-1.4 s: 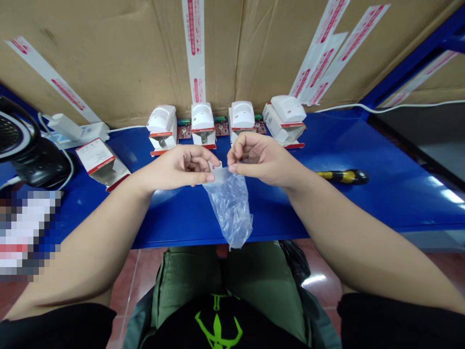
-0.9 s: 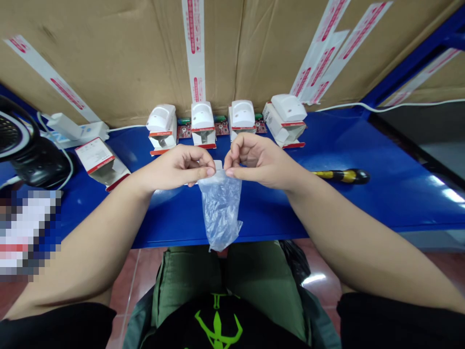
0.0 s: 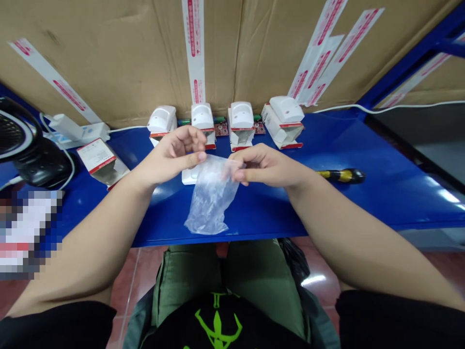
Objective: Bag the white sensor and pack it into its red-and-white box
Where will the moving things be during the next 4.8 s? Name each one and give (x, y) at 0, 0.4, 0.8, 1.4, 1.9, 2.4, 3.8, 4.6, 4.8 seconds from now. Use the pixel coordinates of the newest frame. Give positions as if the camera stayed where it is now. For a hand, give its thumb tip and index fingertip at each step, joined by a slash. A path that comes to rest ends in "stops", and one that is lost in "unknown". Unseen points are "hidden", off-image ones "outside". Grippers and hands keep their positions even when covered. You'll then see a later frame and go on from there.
clear plastic bag: (212, 194) (214, 164) (213, 161) (212, 152) (212, 148) (214, 138) (195, 145) (196, 147) (198, 150)
white motion sensor: (199, 174) (199, 174) (199, 174) (199, 174) (199, 174) (199, 174) (202, 173) (234, 151) (234, 163)
left hand: (214, 164)/(202, 147) (214, 190)/(222, 147) (201, 180)/(214, 142) (192, 163)/(214, 138) (191, 156)/(199, 134) (201, 149)/(190, 140) (198, 173)/(199, 129) (187, 166)/(197, 133) (188, 167)/(202, 133)
right hand: (229, 181)/(235, 183) (234, 180)/(237, 181) (232, 181)/(251, 170) (228, 166)/(237, 167) (227, 166)/(234, 155) (226, 179)/(212, 124) (208, 188)/(203, 168) (239, 144)/(230, 133) (233, 154)/(220, 137)

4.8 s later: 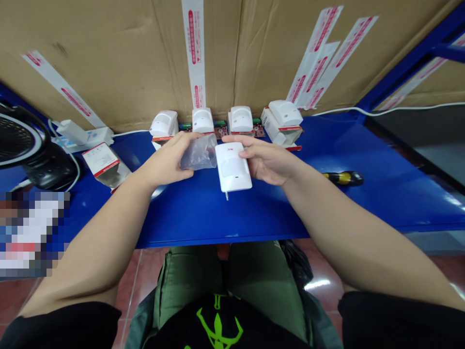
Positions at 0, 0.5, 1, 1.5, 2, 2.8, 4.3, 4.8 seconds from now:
clear plastic bag: (199, 153) (203, 166) (210, 166) (213, 169) (214, 167) (215, 167) (210, 175) (210, 177)
white motion sensor: (233, 167) (229, 169) (221, 165) (217, 168) (221, 163) (220, 162) (212, 170) (211, 179)
left hand: (189, 170)/(203, 138) (204, 178)/(220, 152) (218, 182)/(226, 149) (222, 193)/(227, 144) (214, 165)/(214, 157) (219, 173)/(211, 156) (217, 147)/(206, 147) (218, 144)/(200, 156)
right hand: (232, 158)/(221, 141) (222, 154)/(223, 154) (224, 148)/(235, 151) (216, 171)/(227, 154) (225, 169)/(229, 147) (224, 172)/(228, 148) (217, 157)/(221, 145) (217, 155)/(226, 148)

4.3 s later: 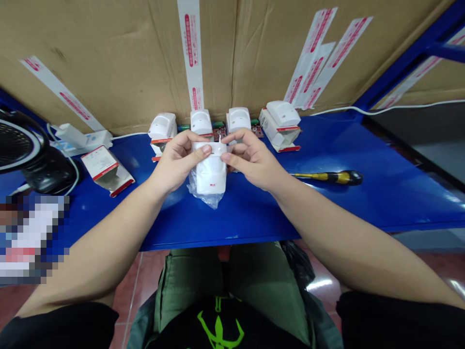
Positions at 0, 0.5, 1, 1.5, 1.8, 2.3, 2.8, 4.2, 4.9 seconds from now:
clear plastic bag: (209, 177) (209, 179) (212, 169) (202, 202) (208, 188) (221, 185) (222, 186) (239, 168) (242, 171)
white motion sensor: (211, 172) (210, 181) (210, 174) (202, 201) (208, 186) (216, 184) (219, 186) (236, 168) (238, 171)
red-and-white cardboard box: (106, 170) (106, 170) (106, 170) (106, 170) (106, 170) (106, 170) (106, 170) (130, 199) (186, 198)
left hand: (215, 149)/(204, 149) (216, 146)/(199, 158) (222, 166)/(216, 152) (226, 179)/(210, 164) (219, 194)/(213, 161) (219, 196)/(218, 176) (185, 159)/(185, 147) (136, 204)/(151, 188) (195, 183)/(196, 182)
right hand: (215, 159)/(220, 147) (215, 157)/(224, 150) (227, 141)/(239, 141) (212, 190)/(207, 177) (214, 179)/(230, 171) (214, 168)/(225, 157) (218, 181)/(221, 172) (233, 160)/(239, 152) (239, 162)/(241, 154)

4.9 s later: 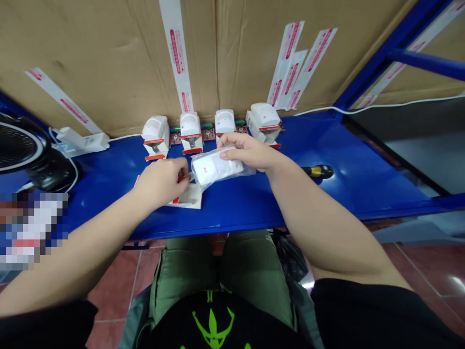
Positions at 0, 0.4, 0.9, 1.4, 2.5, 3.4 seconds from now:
clear plastic bag: (220, 167) (209, 175) (199, 170) (194, 174) hidden hidden
white motion sensor: (217, 167) (206, 175) (195, 170) (188, 174) hidden hidden
red-and-white cardboard box: (173, 192) (161, 183) (159, 180) (172, 180) (180, 173) (185, 166)
left hand: (183, 179)/(184, 178) (179, 159)/(181, 154) (176, 154)/(180, 152) (180, 154)/(180, 153) (184, 145)/(182, 141) (205, 180)/(189, 152)
right hand: (217, 159)/(221, 153) (204, 173)/(211, 164) (199, 182)/(190, 160) (185, 189)/(187, 178) (197, 161)/(198, 161) (193, 180)/(190, 165)

